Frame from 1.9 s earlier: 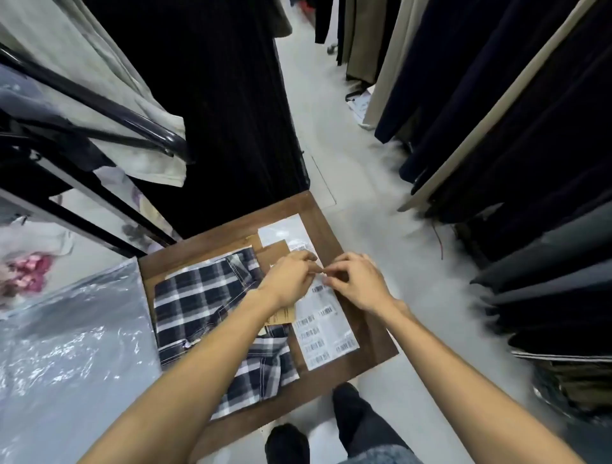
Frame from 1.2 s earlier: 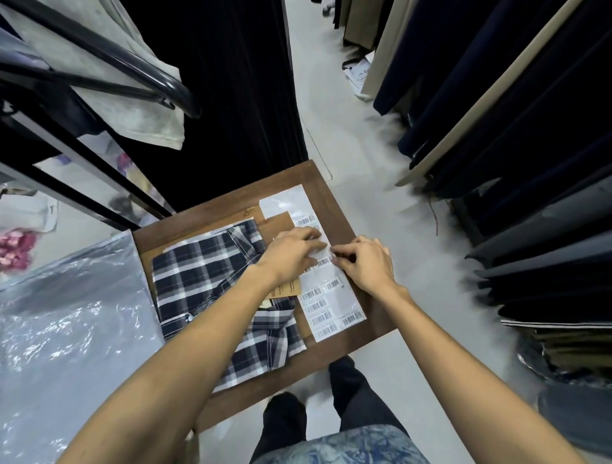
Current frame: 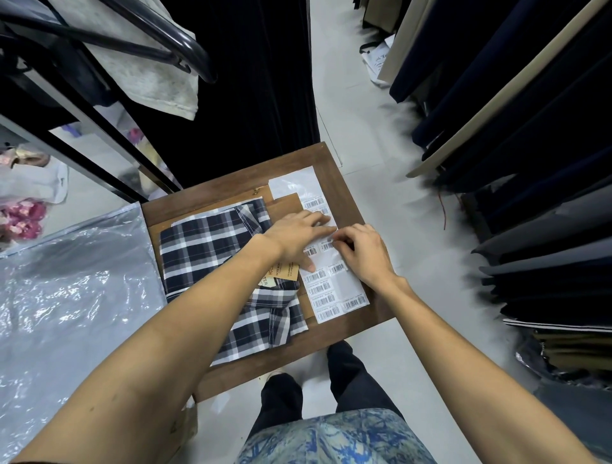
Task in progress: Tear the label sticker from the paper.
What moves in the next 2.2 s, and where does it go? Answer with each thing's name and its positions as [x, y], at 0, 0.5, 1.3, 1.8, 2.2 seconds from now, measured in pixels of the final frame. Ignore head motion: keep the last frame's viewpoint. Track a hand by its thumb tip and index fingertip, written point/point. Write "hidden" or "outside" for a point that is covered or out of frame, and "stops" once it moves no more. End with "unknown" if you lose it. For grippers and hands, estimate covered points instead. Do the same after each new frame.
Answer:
small white barcode sticker: [327, 245] [325, 246] [327, 245] [332, 201] [318, 178]
left hand: [312, 267]/[333, 224] [315, 269]/[333, 224] [316, 269]/[334, 219] [318, 229]/[331, 188] [321, 178]/[308, 170]
right hand: [337, 243]/[333, 238] [330, 253]/[331, 244] [336, 244]/[343, 235] [339, 203]/[355, 189] [323, 181]/[335, 165]

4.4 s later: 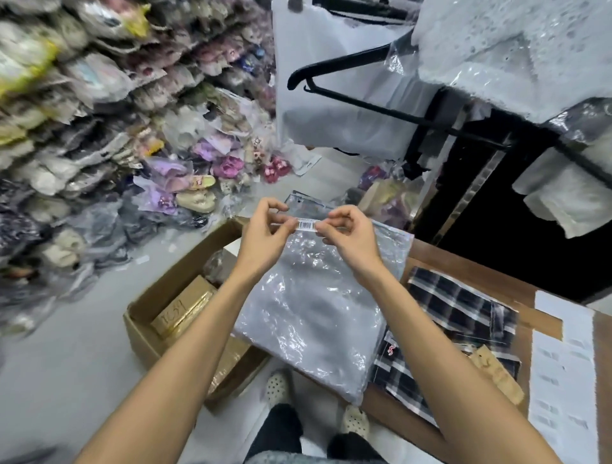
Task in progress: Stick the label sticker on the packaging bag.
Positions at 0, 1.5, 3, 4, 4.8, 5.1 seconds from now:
small white barcode sticker: [306, 225] [305, 198] [305, 204] [301, 202] [306, 205] [306, 205]
left hand: [296, 219]/[289, 208] [296, 189]/[286, 176] [293, 199]/[292, 192] [295, 204]/[300, 194] stops
right hand: [319, 225]/[330, 217] [312, 200]/[324, 195] [313, 202]/[318, 199] [296, 198]/[309, 206] [313, 210]/[311, 206] [305, 205]/[299, 194]

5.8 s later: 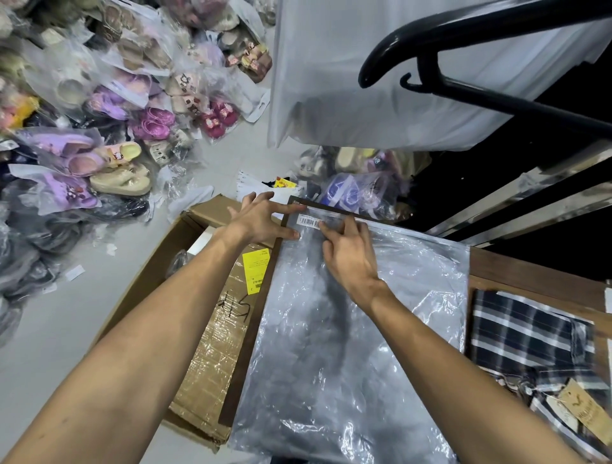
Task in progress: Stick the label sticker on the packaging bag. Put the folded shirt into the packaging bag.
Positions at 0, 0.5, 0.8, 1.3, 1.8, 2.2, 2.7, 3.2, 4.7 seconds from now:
small white barcode sticker: [309, 221] [309, 221] [309, 221] [308, 221] [312, 225] [325, 227] [385, 214] [462, 278] [453, 291]
translucent gray plastic packaging bag: [356, 333] [356, 333] [356, 333] [352, 339] [355, 337] [357, 331] [334, 327] [345, 330] [337, 343]
folded black and white plaid shirt: [543, 373] [543, 373] [543, 373] [543, 373] [543, 373] [524, 387] [526, 390] [519, 401] [528, 421]
left hand: [299, 237]/[305, 206] [302, 235]/[305, 206] [302, 233]/[304, 207] [354, 274]/[358, 261] [411, 314]/[384, 289] [440, 334]/[408, 276] [401, 369]/[414, 302] [373, 400]/[409, 366] [453, 373]/[430, 361]
right hand: [329, 242]/[324, 225] [325, 236]/[314, 217] [340, 240]/[330, 227] [371, 287]/[367, 272] [421, 318]/[412, 297] [491, 360]/[504, 314] [488, 370]/[504, 320] [477, 382]/[497, 330] [470, 423]/[454, 394]

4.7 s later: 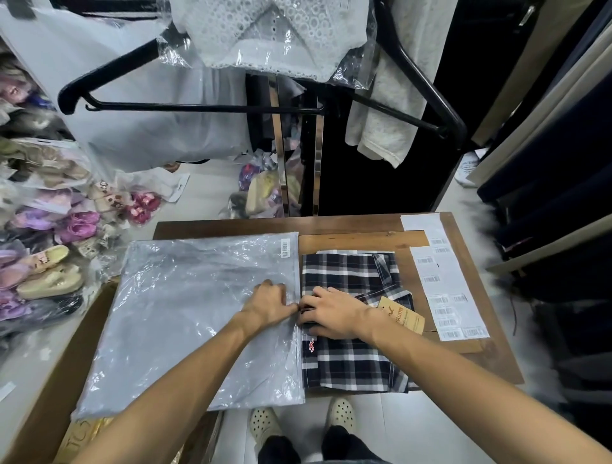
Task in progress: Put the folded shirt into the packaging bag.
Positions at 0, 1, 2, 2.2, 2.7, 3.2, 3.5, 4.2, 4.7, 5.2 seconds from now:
folded black and white plaid shirt: [354, 318] [357, 315] [351, 314] [350, 317] [346, 318] [334, 309] [326, 303] [307, 311] [288, 312] [279, 313]
left hand: [296, 304]/[281, 304] [280, 305]/[280, 309] [267, 299]/[260, 307] [271, 299]/[260, 306] [278, 301]/[273, 310] [284, 305]/[277, 313] [283, 301]/[275, 311] [288, 303]/[281, 313] [289, 305]/[284, 313] [290, 307]/[286, 317]
right hand: [307, 332]/[297, 319] [313, 310]/[309, 311] [292, 284]/[307, 281] [291, 286]/[306, 283] [295, 320]/[292, 308] [288, 298]/[286, 279] [292, 293]/[290, 278] [304, 295]/[303, 276] [308, 297]/[310, 276] [335, 302]/[335, 282]

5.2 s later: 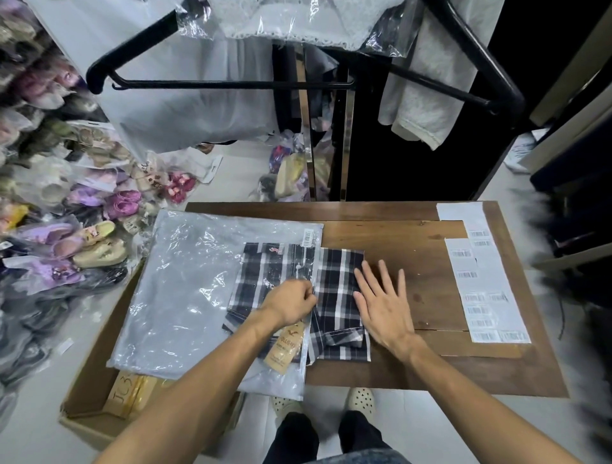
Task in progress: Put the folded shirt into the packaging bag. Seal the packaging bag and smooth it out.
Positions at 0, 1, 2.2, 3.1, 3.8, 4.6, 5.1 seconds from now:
small white barcode sticker: [308, 237] [307, 239] [306, 236] [307, 232] hidden hidden [320, 231]
folded black and white plaid shirt: [300, 299] [250, 299] [219, 294] [214, 285] stops
left hand: [312, 294]/[307, 304] [313, 296]/[307, 307] [309, 294]/[302, 305] [311, 262]/[307, 257] [313, 243]/[318, 224] [313, 243]/[318, 224] [309, 289]/[317, 252]
right hand: [358, 293]/[360, 271] [316, 318]/[317, 299] [303, 339]/[299, 324] [330, 237]/[332, 234] [321, 225]/[324, 232] [319, 268]/[324, 270] [316, 269]/[326, 276]

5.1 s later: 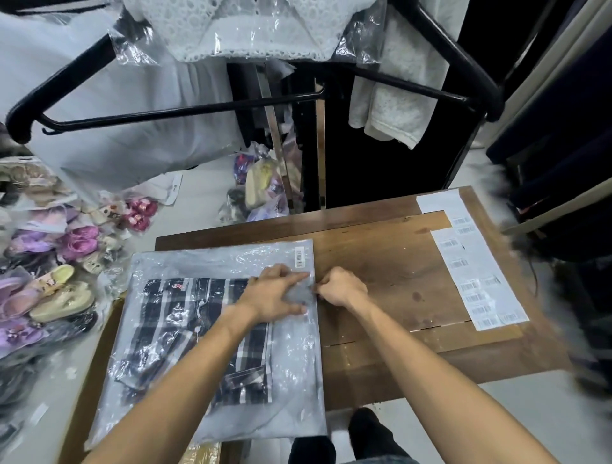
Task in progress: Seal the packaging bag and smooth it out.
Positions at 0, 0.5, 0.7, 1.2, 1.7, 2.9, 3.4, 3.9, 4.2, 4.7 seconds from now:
small white barcode sticker: [299, 256] [299, 256] [299, 256] [299, 256] [299, 256] [299, 256] [320, 250] [291, 224] [294, 223] [269, 238]
translucent gray plastic packaging bag: [215, 335] [224, 328] [225, 327] [227, 328] [233, 322] [236, 325] [239, 319] [249, 323] [263, 327] [317, 332]
folded black and white plaid shirt: [199, 337] [199, 337] [199, 337] [199, 337] [199, 337] [199, 337] [222, 333] [235, 336] [250, 342] [318, 353]
left hand: [307, 310]/[307, 268] [324, 322]/[315, 263] [324, 321]/[315, 259] [325, 368]/[320, 290] [330, 368]/[327, 284] [328, 380]/[333, 327] [276, 307]/[288, 282] [283, 299]/[288, 275] [294, 303]/[297, 278] [315, 305]/[316, 282]
right hand: [310, 286]/[320, 289] [325, 300]/[329, 299] [327, 311]/[333, 307] [330, 314]/[339, 315] [339, 333]/[353, 336] [342, 393]/[349, 374] [293, 349]/[290, 327] [291, 314]/[303, 306] [297, 309]/[317, 304] [329, 308]/[334, 278]

